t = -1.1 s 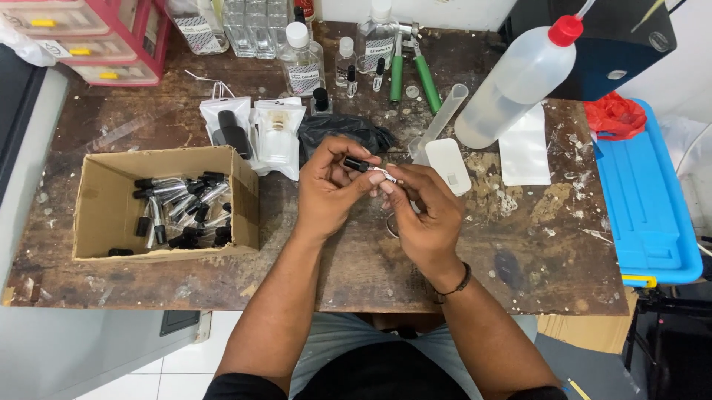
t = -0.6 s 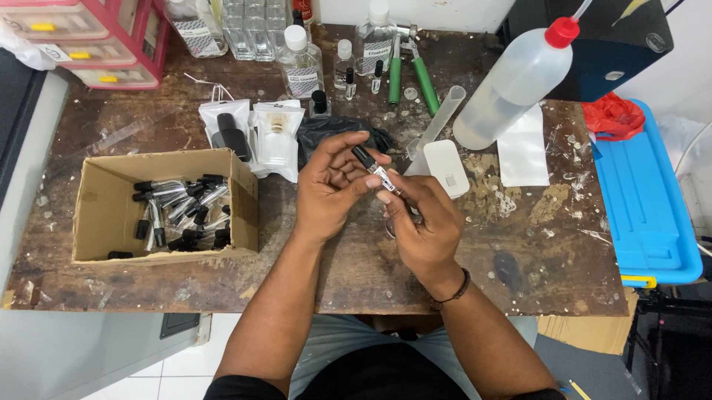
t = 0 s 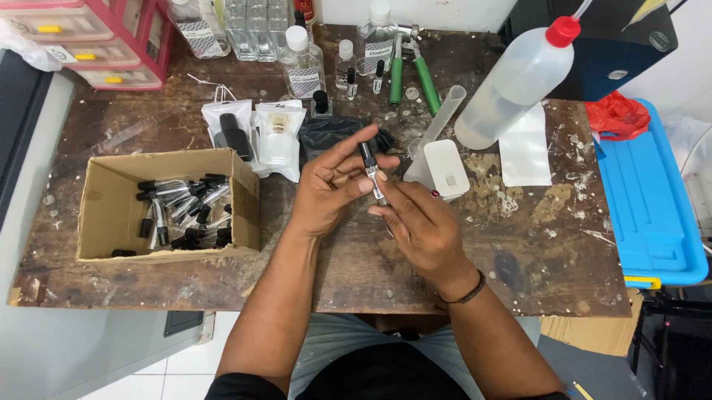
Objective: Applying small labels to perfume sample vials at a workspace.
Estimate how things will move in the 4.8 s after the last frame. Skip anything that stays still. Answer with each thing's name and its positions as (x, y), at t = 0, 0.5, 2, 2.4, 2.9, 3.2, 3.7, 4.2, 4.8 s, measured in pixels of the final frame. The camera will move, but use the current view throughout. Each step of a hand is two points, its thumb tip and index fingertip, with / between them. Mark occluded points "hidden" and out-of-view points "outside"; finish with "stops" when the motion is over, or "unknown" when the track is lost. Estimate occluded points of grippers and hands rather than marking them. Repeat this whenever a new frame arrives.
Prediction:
small labeled glass perfume vial with black cap: (373, 172) (377, 178) (378, 184) (376, 185) (373, 175) (374, 180) (377, 186) stops
left hand: (378, 185)/(372, 128) (385, 199)/(381, 134) (379, 189)/(386, 145) (377, 190)/(382, 151) (374, 181)/(360, 150) (379, 186)/(360, 167) (381, 188)/(379, 179) (378, 190)/(374, 183) (378, 189)/(375, 185)
right hand: (376, 204)/(377, 179) (379, 205)/(379, 182) (379, 207)/(382, 195) (384, 210)/(389, 203) (392, 195)/(404, 182) (393, 188)/(405, 174) (398, 188)/(404, 174) (397, 192)/(397, 178) (393, 194)/(398, 179)

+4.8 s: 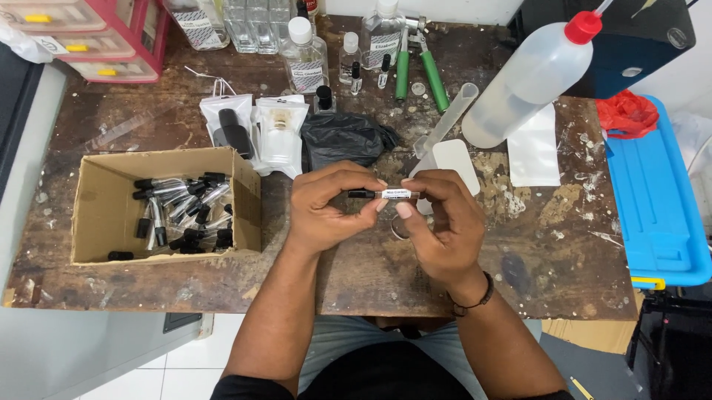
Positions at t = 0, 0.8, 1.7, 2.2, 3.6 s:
small labeled glass perfume vial with black cap: (383, 194) (386, 197) (382, 195) (382, 202) (379, 161)
left hand: (386, 193)/(383, 189) (390, 194)/(390, 193) (386, 197)/(382, 172) (389, 202)/(388, 197) (381, 186)/(371, 148)
right hand: (402, 198)/(407, 182) (404, 194)/(406, 187) (401, 202)/(403, 189) (399, 205)/(404, 192) (379, 182)/(396, 179)

